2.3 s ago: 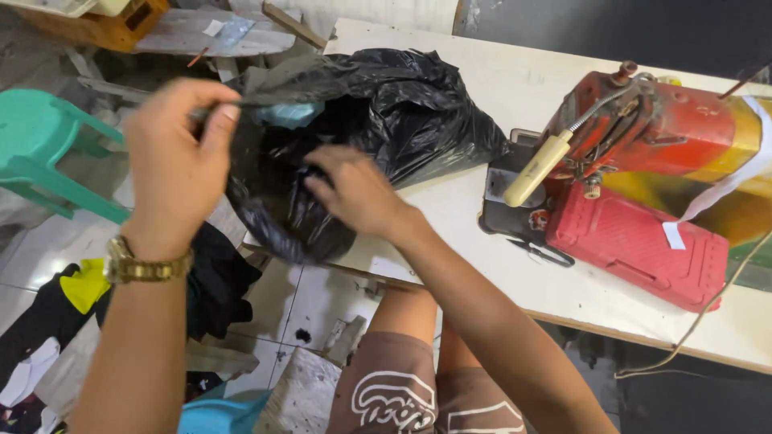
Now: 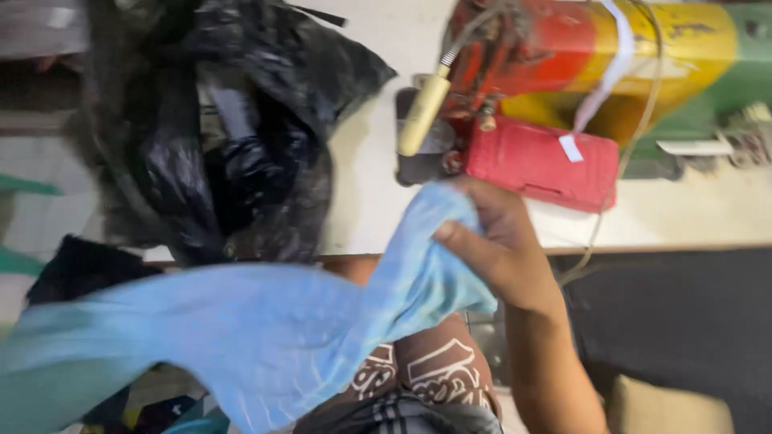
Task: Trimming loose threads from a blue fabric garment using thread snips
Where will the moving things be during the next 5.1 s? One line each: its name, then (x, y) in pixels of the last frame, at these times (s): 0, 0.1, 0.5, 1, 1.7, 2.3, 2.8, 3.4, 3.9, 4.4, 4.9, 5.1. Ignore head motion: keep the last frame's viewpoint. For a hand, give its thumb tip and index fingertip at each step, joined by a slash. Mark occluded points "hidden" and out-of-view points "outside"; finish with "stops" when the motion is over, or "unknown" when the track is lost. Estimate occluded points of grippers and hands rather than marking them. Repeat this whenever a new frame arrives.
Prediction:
light blue striped garment: (289, 319) (359, 278) (421, 266) (413, 267) (413, 252) (428, 257) (430, 252) (426, 256) (421, 247) (419, 257) (426, 249) (426, 248)
black thread snips: (467, 189) (467, 189) (467, 189) (467, 189) (467, 189) (467, 189) (467, 189) (467, 189) (487, 221) (439, 259) (449, 265) (450, 259)
right hand: (430, 224)/(430, 205) (422, 243)/(422, 232) (461, 262)/(451, 268) (491, 249)/(482, 260) (455, 258)/(459, 239) (459, 228)/(452, 232) (456, 242)/(452, 233) (472, 210)/(464, 194) (486, 233)/(488, 217) (436, 266)/(427, 266) (449, 256)/(430, 277) (448, 250)/(444, 277)

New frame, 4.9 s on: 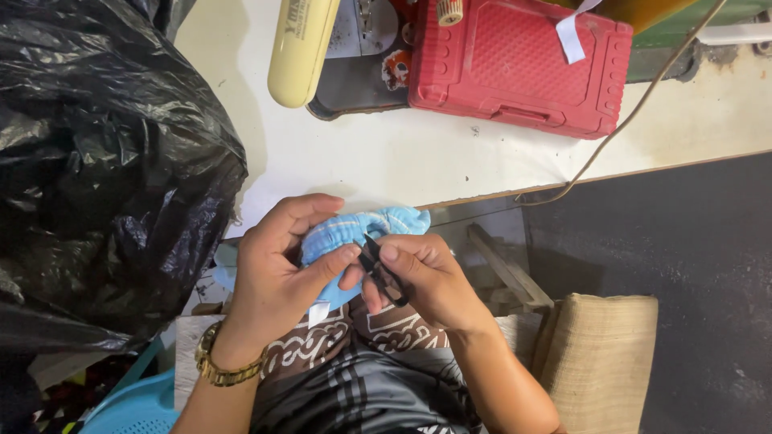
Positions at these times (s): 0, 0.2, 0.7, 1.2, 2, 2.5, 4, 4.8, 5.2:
light blue striped garment: (347, 245) (347, 244) (350, 243) (352, 253) (352, 247) (350, 243) (348, 252) (353, 260) (341, 257)
black thread snips: (381, 269) (380, 263) (379, 267) (383, 280) (378, 274) (378, 264) (385, 274) (398, 266) (443, 131)
left hand: (350, 247)/(342, 206) (356, 248)/(343, 202) (353, 260)/(336, 205) (349, 281)/(331, 236) (349, 255)/(336, 297) (344, 258)/(349, 265) (352, 263)/(351, 295) (349, 267)/(333, 288) (318, 240)/(294, 276)
right hand: (382, 244)/(358, 275) (380, 239)/(377, 276) (374, 262)/(370, 288) (373, 274)/(378, 302) (361, 263)/(359, 292) (364, 258)/(364, 283) (365, 271)/(366, 293) (385, 272)/(397, 292) (417, 166)/(431, 127)

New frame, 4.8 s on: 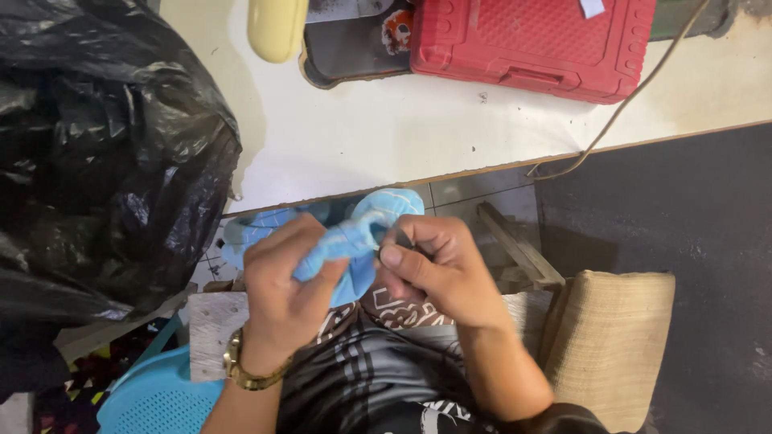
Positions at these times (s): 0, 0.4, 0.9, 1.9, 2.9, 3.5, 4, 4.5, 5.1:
light blue striped garment: (350, 241) (337, 238) (341, 253) (348, 255) (327, 273) (338, 266) (346, 266) (355, 260) (355, 244)
black thread snips: (396, 247) (444, 99) stops
left hand: (345, 249)/(331, 270) (313, 221)/(291, 258) (372, 263)/(323, 279) (374, 275)/(366, 285) (326, 291)/(322, 274) (350, 307)/(336, 258) (312, 291)/(329, 270) (368, 304)/(365, 250) (342, 238)/(338, 237)
right hand: (382, 253)/(396, 273) (414, 141)/(429, 98) (382, 230)/(380, 242) (378, 279)/(398, 290) (369, 294)/(366, 274) (414, 262)/(409, 265) (428, 255)/(430, 268) (409, 255)/(408, 271) (375, 269)/(361, 267)

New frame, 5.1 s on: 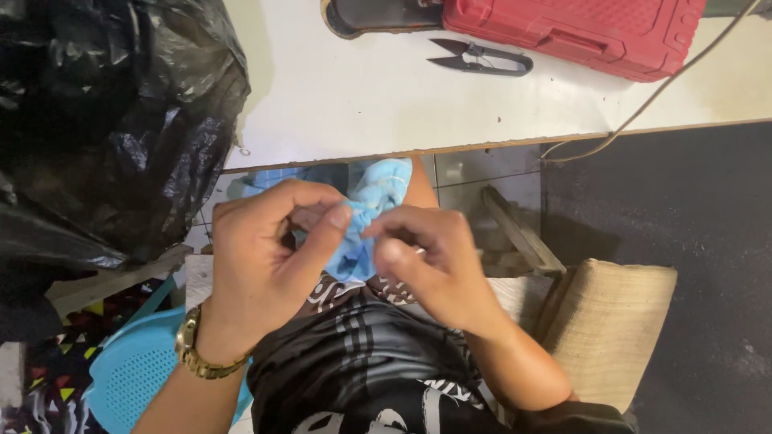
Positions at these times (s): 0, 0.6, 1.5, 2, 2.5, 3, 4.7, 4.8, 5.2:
light blue striped garment: (359, 217) (356, 218) (350, 217) (364, 234) (357, 197) (339, 204) hidden (368, 195) (330, 198)
left hand: (346, 210)/(341, 209) (353, 216)/(358, 213) (342, 219)/(356, 218) (353, 252)/(371, 222) (354, 223)/(362, 214) (330, 205)/(340, 212) unknown
right hand: (381, 244)/(364, 242) (377, 224)/(372, 237) (376, 222)/(374, 250) (427, 230)/(416, 230) (378, 228)/(372, 252) (340, 245)/(370, 280) unknown

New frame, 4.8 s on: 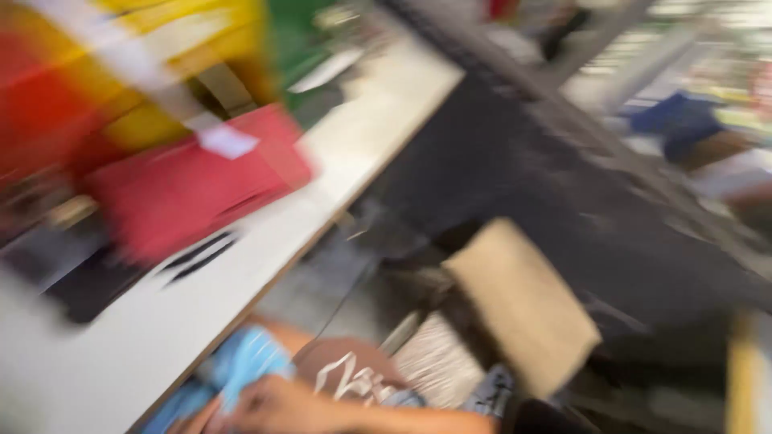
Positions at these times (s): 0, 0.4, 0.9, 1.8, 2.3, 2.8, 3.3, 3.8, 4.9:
light blue striped garment: (235, 371) (171, 413) outside (142, 431) (130, 417) (114, 432) (150, 425) (177, 400) (151, 414)
black thread snips: (199, 256) (199, 256) (199, 256) (216, 257) (206, 427) (216, 413) (199, 357) (213, 299) (143, 287)
left hand: (217, 398)/(217, 392) (144, 418)/(164, 406) outside/(142, 427) outside/(147, 405) (228, 418)/(132, 336) (203, 417)/(143, 333) (200, 410)/(125, 350) (183, 425)/(143, 364) outside/(134, 405)
right hand: (239, 410)/(240, 417) outside/(223, 424) (177, 419)/(168, 395) (221, 264)/(208, 248) outside/(171, 432) (250, 381)/(189, 416) (183, 390)/(174, 367) (205, 325)/(203, 318) (189, 400)/(207, 396)

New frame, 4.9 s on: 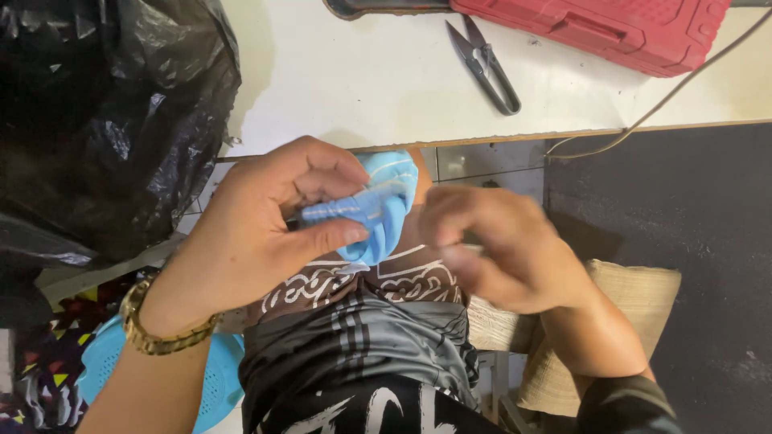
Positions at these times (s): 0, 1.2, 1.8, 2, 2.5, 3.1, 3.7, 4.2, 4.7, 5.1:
light blue striped garment: (372, 207) (365, 218) (372, 218) (372, 219) (358, 217) (347, 209) (358, 213) (357, 213) (364, 203) (362, 191)
black thread snips: (484, 65) (484, 65) (484, 65) (484, 65) (484, 64) (519, 116) (429, 243) (426, 238) (438, 234) (431, 233)
left hand: (367, 242)/(364, 185) (374, 244)/(376, 198) (390, 259)/(387, 188) (390, 259)/(386, 186) (346, 231)/(343, 194) (374, 241)/(372, 227) (388, 242)/(383, 229) (387, 237)/(384, 225) (405, 241)/(400, 234) (396, 233)/(398, 237)
right hand: (449, 245)/(450, 249) (480, 206)/(479, 216) (410, 253)/(421, 250) (408, 243)/(419, 244) (466, 91)/(484, 61) (536, 104)/(517, 111) (432, 252)/(415, 241) (428, 247)/(417, 237) (438, 245)/(441, 253) (436, 229)/(443, 254)

